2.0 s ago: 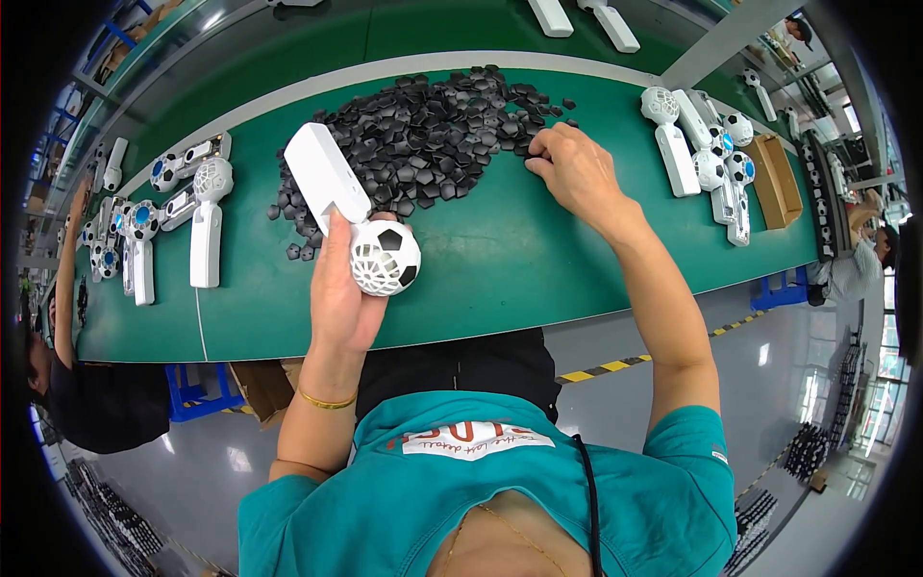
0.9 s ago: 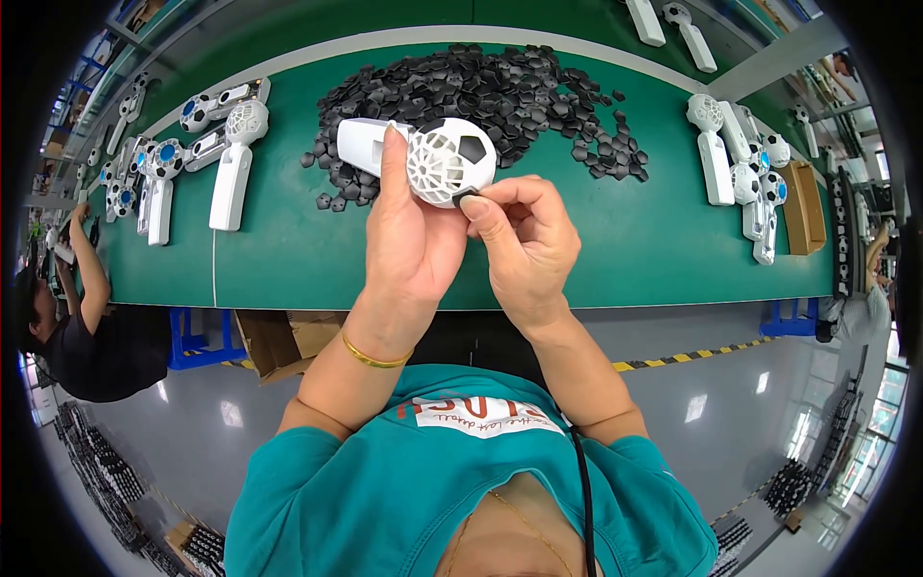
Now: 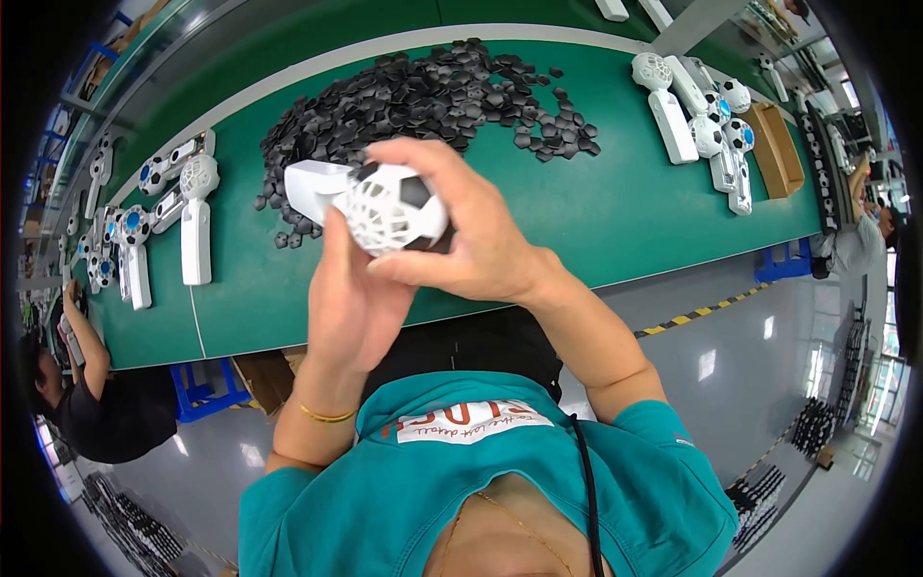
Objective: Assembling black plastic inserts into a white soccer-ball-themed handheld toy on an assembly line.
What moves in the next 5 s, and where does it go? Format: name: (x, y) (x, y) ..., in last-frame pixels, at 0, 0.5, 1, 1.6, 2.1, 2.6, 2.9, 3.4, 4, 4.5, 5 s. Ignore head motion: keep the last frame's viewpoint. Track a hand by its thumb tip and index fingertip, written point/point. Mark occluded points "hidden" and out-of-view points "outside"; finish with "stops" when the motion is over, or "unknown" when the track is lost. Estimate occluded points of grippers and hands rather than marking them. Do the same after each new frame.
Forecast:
white soccer-ball handheld fan: (369, 202) (415, 263) (389, 239) (429, 221) (429, 216) (429, 211) (422, 220) (423, 233) (462, 56) (402, 8) (402, 8)
white soccer-ball handheld fan: hidden hidden hidden (120, 120) (120, 120) (120, 120) (120, 120) (120, 120) (120, 120) (120, 120) (168, 68)
black pentagon insert: hidden hidden (515, 139) (411, 180) (414, 172) (417, 175) (414, 178) (434, 181) hidden hidden hidden
left hand: (323, 213)/(375, 178) (446, 280)/(420, 171) (389, 203)/(381, 173) (395, 198)/(363, 159) unknown
right hand: (384, 255)/(389, 142) (458, 207)/(445, 159) (518, 138)/(528, 136) (417, 180)/(428, 179) (420, 167)/(434, 172) (421, 170)/(432, 179) (417, 170)/(433, 169) (425, 202)/(416, 132) (476, 5)/outside (523, 103)/(516, 93) (525, 103)/(516, 96)

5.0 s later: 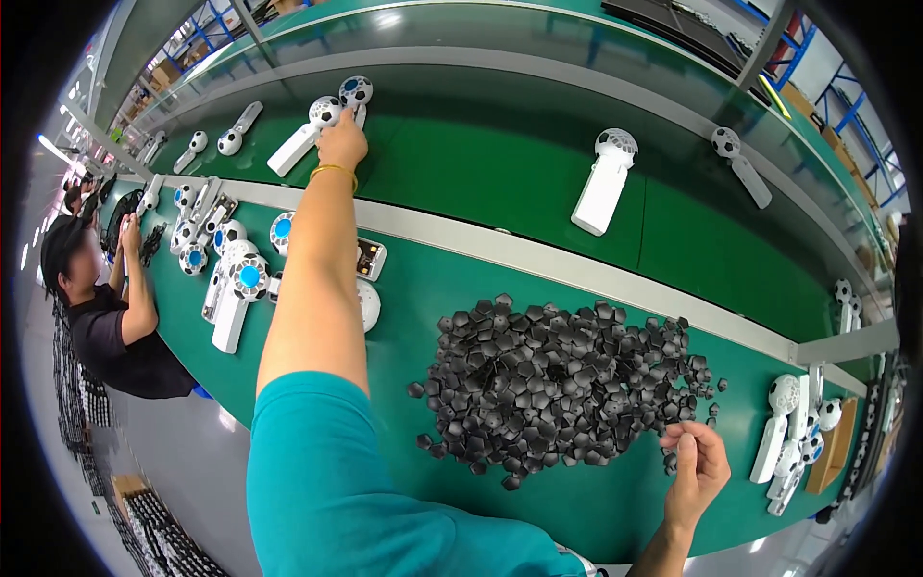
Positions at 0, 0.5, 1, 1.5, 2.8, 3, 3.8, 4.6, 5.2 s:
white soccer-ball handheld fan: (353, 105) (556, 321) (541, 453) (541, 459) (555, 457) (552, 454) (539, 458) (509, 448) (514, 451)
black pentagon insert: hidden hidden hidden (665, 437) (559, 521) (553, 523) (540, 507) (513, 497) (518, 506)
left hand: (361, 128)/(345, 112) (460, 242)/(494, 241) (561, 502)/(560, 446) (550, 492)/(557, 449) (574, 510)/(568, 456) (572, 508)/(565, 456) (548, 481)/(553, 448) (513, 469)/(524, 443) (520, 480)/(532, 454)
right hand: (687, 437)/(685, 424) (616, 438)/(682, 367) (536, 528)/(592, 488) (666, 441)/(673, 432) (561, 518)/(575, 503) (554, 520)/(569, 506) (678, 428)/(682, 416) (650, 458)/(640, 449) (636, 481)/(639, 474)

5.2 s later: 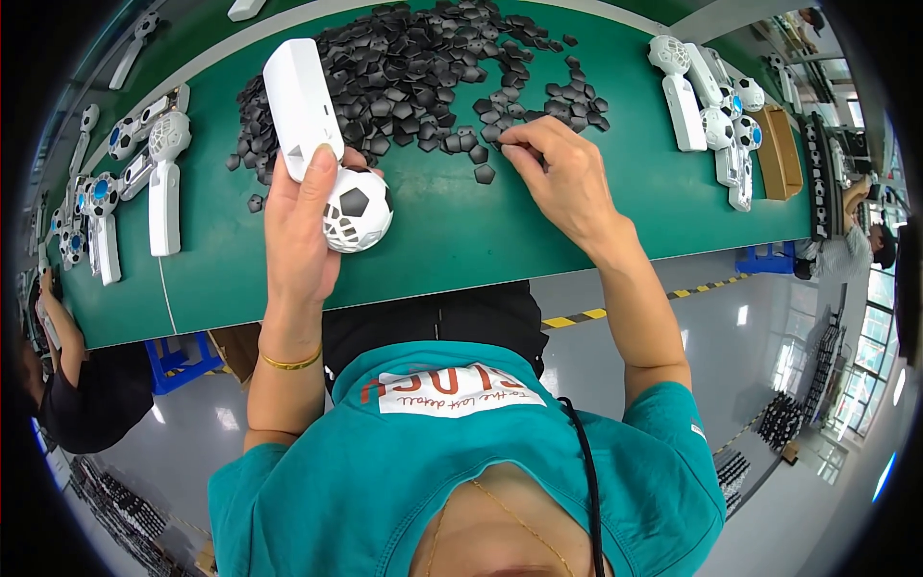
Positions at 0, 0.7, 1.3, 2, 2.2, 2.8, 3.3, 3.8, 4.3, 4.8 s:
white soccer-ball handheld fan: (323, 146) (337, 148) (326, 169) (314, 167) (315, 165) (316, 160) (332, 158) (324, 173) (350, 169) (411, 249)
black pentagon insert: (353, 202) (376, 175) (366, 179) (343, 172) (339, 158) (327, 139) (333, 123) hidden hidden hidden
black pentagon insert: (505, 140) (455, 194) (402, 212) (382, 204) (379, 188) (372, 160) (383, 136) (352, 157) (407, 160) hidden
black pentagon insert: hidden hidden hidden (475, 153) (480, 154) (473, 159) (391, 195) (372, 214) (414, 217) hidden
left hand: (320, 150)/(337, 133) (331, 139)/(346, 126) (320, 163)/(349, 147) (301, 162)/(326, 143) (299, 154)/(324, 134) (292, 142)/(319, 122) (297, 136)/(339, 117) (275, 158)/(323, 128) (317, 175)/(368, 146) (434, 268)/(416, 153)
right hand: (514, 151)/(510, 139) (455, 198)/(465, 191) (403, 208)/(419, 200) (485, 152)/(490, 138) (491, 150)/(493, 137) (482, 156)/(494, 149) (391, 193)/(414, 184) (367, 205)/(375, 134) (372, 226)/(385, 110) (461, 182)/(449, 137)

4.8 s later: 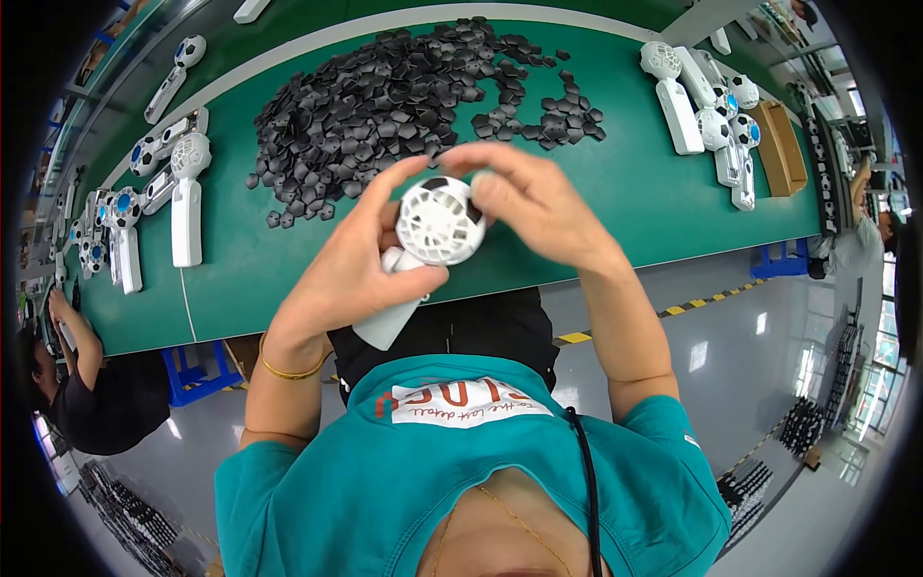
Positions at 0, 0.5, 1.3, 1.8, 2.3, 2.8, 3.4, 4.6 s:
white soccer-ball handheld fan: (418, 257) (387, 229) (407, 222) (408, 206) (450, 32) outside stops
white soccer-ball handheld fan: (175, 79) (175, 79) (175, 79) (175, 79) (175, 79) (175, 79) outside (335, 169)
black pentagon insert: hidden (496, 154) (424, 171) (428, 160) hidden hidden hidden hidden
left hand: (440, 276)/(422, 169) (404, 205)/(380, 154) (426, 197)/(385, 142) (433, 187)/(377, 131) (490, 14)/outside outside (277, 22)/outside (355, 178)/(363, 146)
right hand: (463, 194)/(452, 154) (498, 154)/(506, 146) (428, 167)/(432, 155) (430, 154)/(443, 143) (516, 21)/outside (559, 110)/(552, 100) (496, 126)/(496, 98) (410, 187)/(412, 164)

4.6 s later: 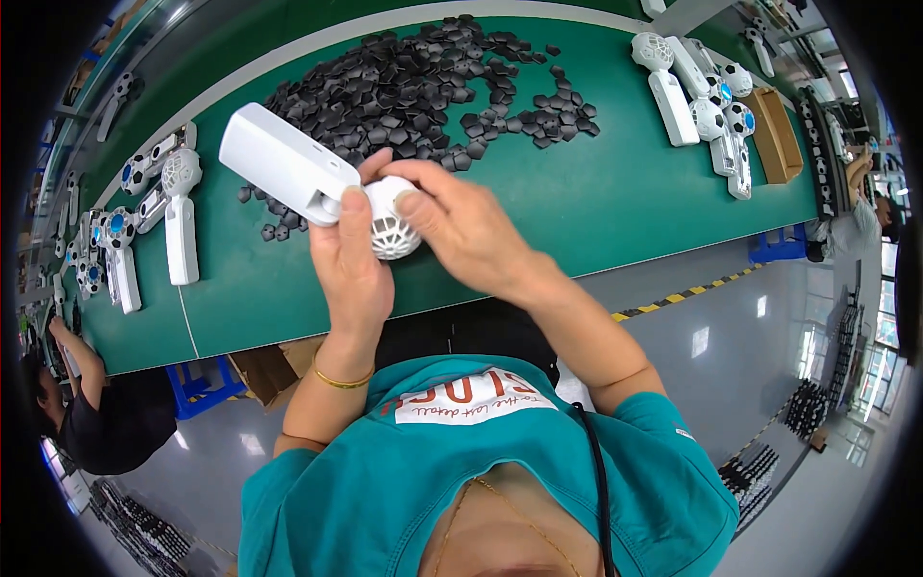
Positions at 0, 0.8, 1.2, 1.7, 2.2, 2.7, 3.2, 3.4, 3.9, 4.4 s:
white soccer-ball handheld fan: (326, 185) (336, 178) (342, 181) (344, 187) (337, 202) (330, 188) (331, 181) (330, 178) (337, 181) (352, 204)
black pentagon insert: hidden (476, 173) (415, 223) (417, 233) (415, 255) (399, 246) (407, 240) hidden hidden hidden
black pentagon insert: hidden hidden hidden hidden hidden (480, 141) (452, 189) (425, 233) (411, 227) (407, 272)
left hand: (347, 189)/(354, 156) (333, 178)/(354, 155) (343, 177)/(357, 157) (337, 178)/(361, 162) (333, 201)/(356, 179) (325, 188)/(345, 163) (328, 182)/(346, 157) (338, 186)/(347, 158) (358, 201)/(349, 165) (372, 235)/(359, 195)
right hand: (403, 196)/(405, 171) (472, 170)/(478, 170) (421, 215)/(429, 208) (419, 228)/(430, 215) (411, 246)/(427, 220) (487, 141)/(492, 129) (452, 191)/(451, 178) (430, 231)/(422, 215) (408, 228)/(414, 211) (401, 273)/(415, 241)

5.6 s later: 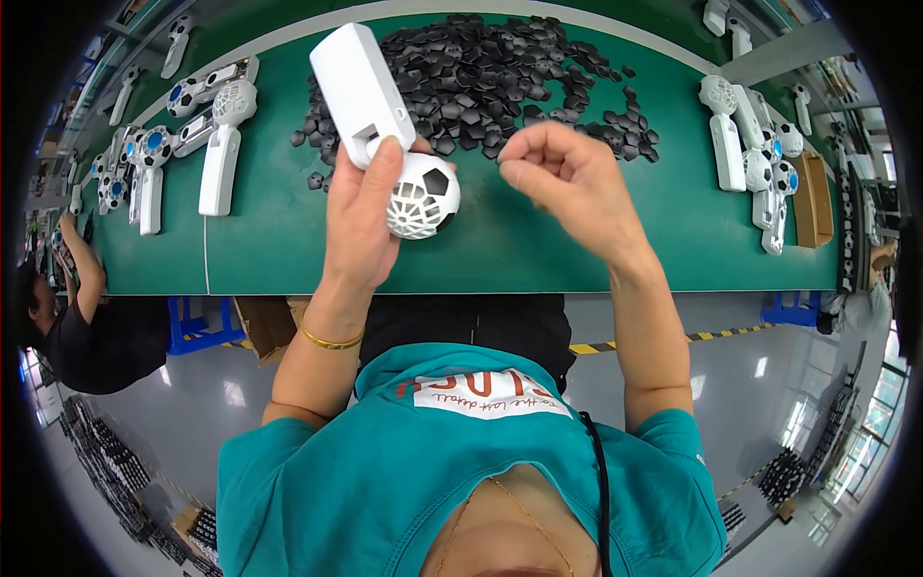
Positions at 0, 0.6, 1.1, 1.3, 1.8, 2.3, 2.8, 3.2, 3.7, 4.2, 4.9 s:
white soccer-ball handheld fan: (384, 134) (390, 129) (401, 127) (389, 138) (425, 212) (405, 229) (422, 207) (451, 205) (458, 208) (459, 207) (465, 202)
black pentagon insert: (434, 182) (407, 99) (417, 95) (396, 110) hidden hidden hidden hidden hidden hidden hidden
black pentagon insert: (502, 163) (459, 192) (458, 174) (442, 195) (472, 247) hidden hidden hidden hidden hidden hidden
black pentagon insert: hidden hidden hidden hidden (527, 169) (527, 169) (521, 167) (492, 173) (487, 165) (496, 167) (491, 161)
left hand: (389, 141)/(401, 122) (358, 99)/(403, 90) (366, 101)/(413, 95) (342, 120)/(393, 104) (330, 353)/(374, 253) (450, 261)/(424, 156) (465, 211)/(431, 142) (488, 216)/(447, 126) (492, 222)/(441, 122) (493, 219)/(440, 120) (497, 212)/(441, 118)
right hand: (509, 165)/(507, 154) (466, 196)/(469, 178) (456, 173)/(483, 150) (436, 183)/(464, 121) (419, 282)/(418, 154) (519, 179)/(535, 153) (522, 175)/(533, 161) (500, 186)/(503, 168) (496, 169)/(504, 154) (508, 170)/(512, 158) (494, 165)/(509, 155)

